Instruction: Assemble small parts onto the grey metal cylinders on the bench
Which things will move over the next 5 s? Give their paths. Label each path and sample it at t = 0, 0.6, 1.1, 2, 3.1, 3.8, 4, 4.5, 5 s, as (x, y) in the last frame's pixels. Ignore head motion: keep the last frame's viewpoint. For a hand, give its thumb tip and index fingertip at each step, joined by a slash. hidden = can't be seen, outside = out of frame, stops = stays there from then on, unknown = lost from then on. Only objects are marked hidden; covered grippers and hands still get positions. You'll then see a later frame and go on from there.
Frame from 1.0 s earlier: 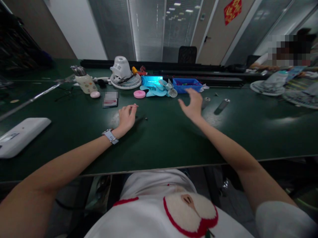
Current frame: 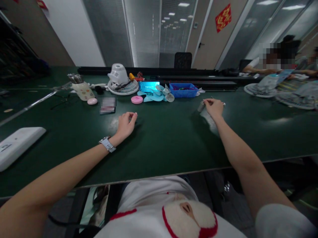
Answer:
short grey metal cylinder: (201, 106) (203, 107) (153, 127) (200, 103) (203, 106) (203, 106) (203, 106) (204, 106) (159, 116)
left hand: (136, 114)/(136, 117) (138, 116)/(137, 116) (153, 123)/(155, 122) unknown
right hand: (205, 101)/(205, 101) (196, 107)/(200, 106) (149, 134)/(149, 129) (193, 104)/(195, 105) (182, 108)/(175, 105) (206, 100)/(203, 97) (206, 101)/(203, 98) (199, 107)/(205, 102) (158, 121)/(156, 113)

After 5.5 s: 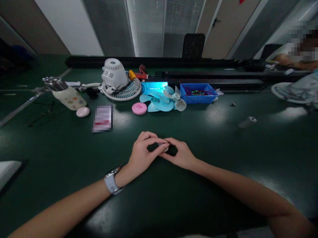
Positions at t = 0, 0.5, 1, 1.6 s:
short grey metal cylinder: (164, 148) (216, 124) (232, 136) (232, 136)
tiny dark metal part: (166, 146) (160, 149) (154, 151) (149, 155)
left hand: (165, 145)/(165, 143) (157, 153)/(156, 147) (146, 142)/(147, 136) (148, 144)/(148, 140)
right hand: (160, 155)/(160, 144) (204, 127)/(208, 119) (192, 137)/(195, 124) (150, 159)/(150, 150)

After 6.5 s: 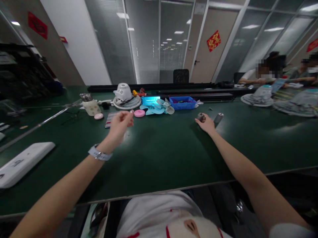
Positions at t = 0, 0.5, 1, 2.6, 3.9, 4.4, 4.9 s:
short grey metal cylinder: (201, 118) (200, 117) (179, 121) (196, 119) stops
left hand: (135, 116)/(135, 120) (141, 129)/(142, 131) (145, 132)/(142, 135) (147, 130)/(145, 123) unknown
right hand: (195, 119)/(201, 114) (196, 119)/(201, 115) (176, 124)/(178, 120) (192, 119)/(196, 116) unknown

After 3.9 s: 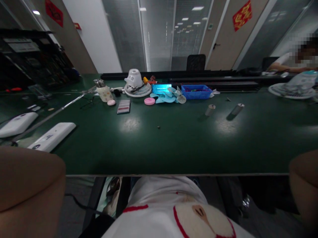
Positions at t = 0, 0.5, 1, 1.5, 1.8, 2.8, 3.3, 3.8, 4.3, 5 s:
short grey metal cylinder: (210, 110) (210, 110) (210, 110) (212, 109) (211, 110) (209, 110) (209, 110) (209, 110) (209, 110) (192, 112)

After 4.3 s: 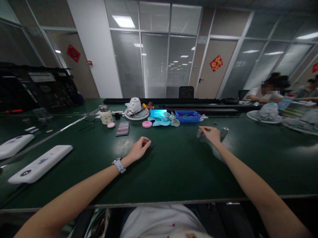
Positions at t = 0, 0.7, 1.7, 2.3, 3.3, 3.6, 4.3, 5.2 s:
short grey metal cylinder: (200, 133) (185, 135) (172, 143) (203, 133) (203, 133) (203, 133) (198, 132) (170, 143)
left hand: (151, 142)/(150, 142) (155, 146)/(154, 141) (156, 150)/(156, 148) (149, 140)/(146, 149) (149, 141)/(148, 149) (151, 141)/(148, 150) (152, 141)/(151, 148) (156, 146)/(156, 145)
right hand: (200, 127)/(201, 128) (183, 136)/(184, 131) (170, 144)/(169, 139) (199, 130)/(209, 125) (206, 125)/(207, 125) (205, 127)/(206, 127) (194, 134)/(197, 132) (167, 147)/(168, 140)

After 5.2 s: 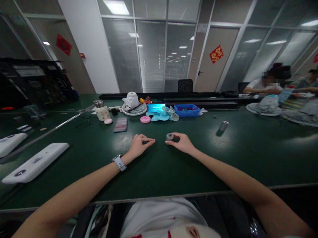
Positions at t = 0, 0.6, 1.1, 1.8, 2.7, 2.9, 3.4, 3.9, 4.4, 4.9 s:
short grey metal cylinder: (169, 138) (201, 126) (201, 126) (201, 126) (201, 126) (201, 126) (202, 126) (163, 144) (164, 142) (203, 127)
left hand: (155, 141)/(155, 140) (146, 137)/(150, 136) (144, 141)/(147, 144) (145, 142)/(148, 145) (146, 141)/(149, 145) (146, 141)/(149, 145) (147, 142)/(150, 145) (162, 142)/(163, 139) (156, 141)/(157, 141) (152, 138)/(153, 137)
right hand: (167, 142)/(167, 135) (196, 125)/(206, 117) (158, 150)/(152, 145) (203, 121)/(201, 118) (206, 121)/(203, 119) (205, 121)/(203, 120) (199, 126)/(201, 125) (159, 150)/(158, 144) (160, 148)/(160, 140) (199, 127)/(202, 125)

